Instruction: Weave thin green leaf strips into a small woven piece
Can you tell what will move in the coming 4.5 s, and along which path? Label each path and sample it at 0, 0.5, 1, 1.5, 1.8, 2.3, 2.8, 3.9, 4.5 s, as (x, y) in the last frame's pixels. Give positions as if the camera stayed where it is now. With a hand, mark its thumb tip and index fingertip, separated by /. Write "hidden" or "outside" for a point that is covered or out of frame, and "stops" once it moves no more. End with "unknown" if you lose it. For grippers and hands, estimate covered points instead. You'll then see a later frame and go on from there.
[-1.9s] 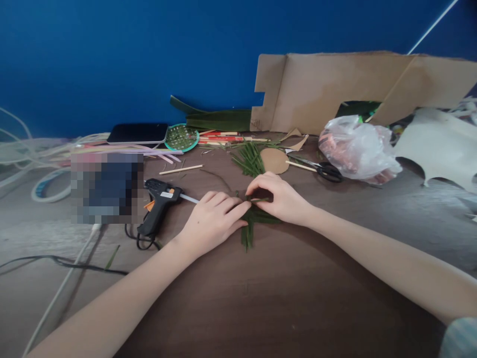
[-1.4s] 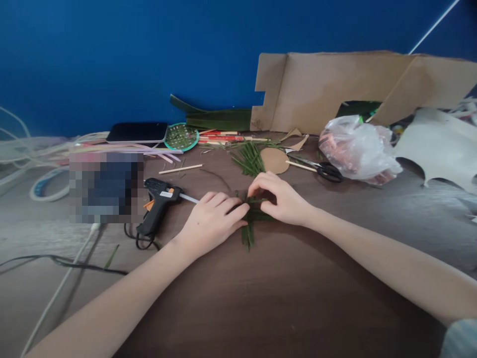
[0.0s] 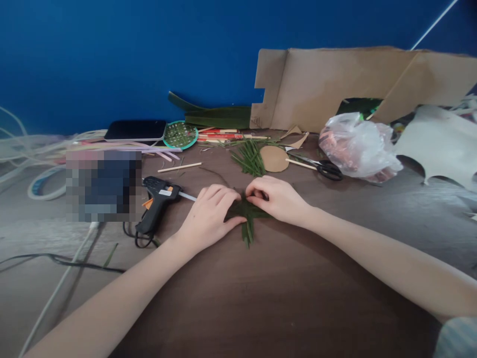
left hand: (241, 216)/(238, 203) (236, 210)/(237, 199) (236, 211)/(241, 195) (236, 212)/(240, 194) (235, 212)/(241, 193) (236, 212)/(243, 198) stops
right hand: (249, 198)/(250, 200) (247, 196)/(247, 198) (249, 197)/(247, 199) (245, 195)/(245, 198) (248, 196)/(245, 197) (252, 195)/(245, 193) stops

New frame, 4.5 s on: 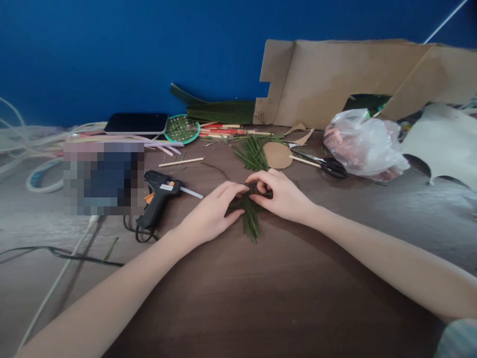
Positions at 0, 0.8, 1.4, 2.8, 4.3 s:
right hand: (253, 196)/(248, 187) (256, 192)/(250, 183) (253, 188)/(252, 185) (252, 192)/(251, 188) (258, 187)/(252, 187)

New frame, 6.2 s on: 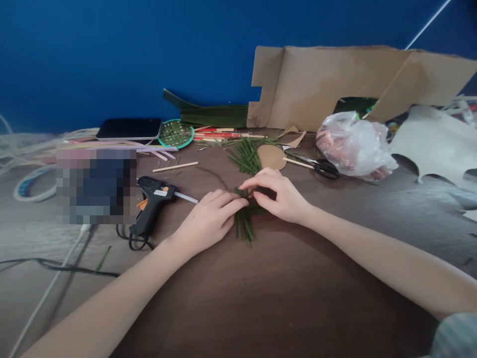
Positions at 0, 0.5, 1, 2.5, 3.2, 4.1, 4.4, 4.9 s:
left hand: (231, 211)/(246, 205) (232, 212)/(242, 200) (229, 206)/(237, 195) (230, 208)/(235, 200) (230, 209)/(235, 200) (219, 198)/(230, 207) (221, 200)/(234, 208) (223, 201)/(233, 212)
right hand: (257, 192)/(244, 193) (251, 195)/(254, 200) (246, 204)/(247, 196) stops

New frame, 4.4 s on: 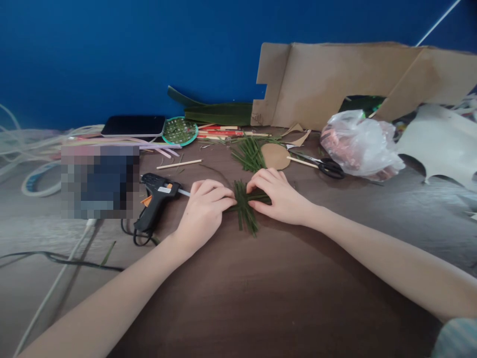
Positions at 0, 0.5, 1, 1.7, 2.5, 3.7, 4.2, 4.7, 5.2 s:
thin green leaf strip: hidden hidden hidden hidden hidden (243, 163) (244, 163) (245, 162) (234, 170)
left hand: (224, 197)/(237, 205) (227, 198)/(236, 209) (228, 199)/(239, 210) (231, 205)/(245, 204) (231, 203)/(233, 199) (226, 203)/(232, 202) (225, 199)/(230, 200) (225, 199)/(231, 198) (214, 196)/(222, 158)
right hand: (251, 202)/(251, 197) (251, 202)/(251, 197) (251, 202)/(251, 197) (268, 181)/(262, 179) (250, 202)/(249, 196) (261, 180)/(252, 177) (262, 181)/(250, 172) (265, 178)/(249, 165) (262, 188)/(236, 178)

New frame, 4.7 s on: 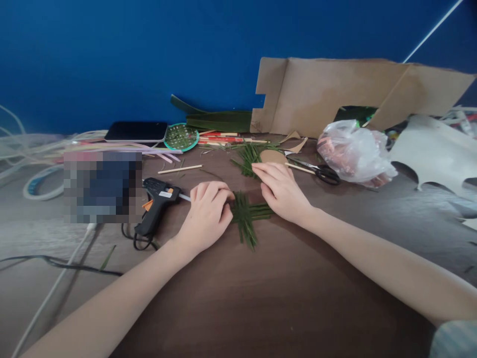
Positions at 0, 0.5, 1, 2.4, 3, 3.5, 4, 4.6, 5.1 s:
thin green leaf strip: (244, 168) (234, 176) (247, 186) (243, 177) (243, 177) (242, 178) (241, 178) (239, 181) (241, 190)
left hand: (225, 204)/(231, 203) (215, 201)/(223, 165) (217, 211)/(241, 175) (238, 206)/(231, 194) (240, 210)/(234, 194) (241, 211)/(234, 196) (241, 209)/(234, 197) (240, 211)/(232, 202) (239, 210)/(233, 202)
right hand: (264, 184)/(249, 171) (262, 193)/(236, 184) (260, 187)/(251, 184) (255, 185)/(255, 189) (255, 187)/(255, 190) (255, 186)/(256, 190) (255, 188)/(255, 191) (253, 189)/(250, 189) (252, 191)/(251, 193)

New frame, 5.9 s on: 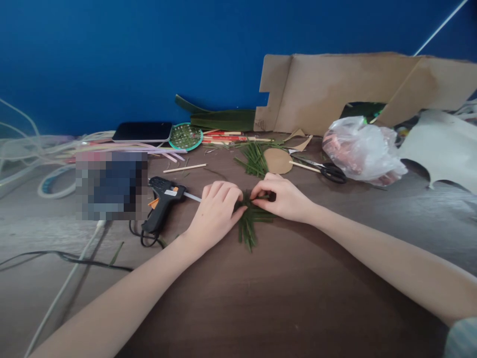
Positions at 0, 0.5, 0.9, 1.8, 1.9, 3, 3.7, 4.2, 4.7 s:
left hand: (241, 206)/(240, 203) (238, 201)/(241, 201) (236, 201)/(239, 201) (233, 201)/(239, 194) (233, 200)/(240, 193) (228, 195)/(235, 189) (231, 200)/(241, 197) (230, 203)/(239, 203) (238, 212)/(251, 206)
right hand: (254, 201)/(254, 201) (252, 203)/(254, 204) (248, 209)/(250, 203) (248, 210)/(245, 203) (248, 210)/(245, 203) (249, 210)/(244, 205) (249, 210)/(244, 205) (258, 197)/(251, 194) (254, 190)/(249, 190)

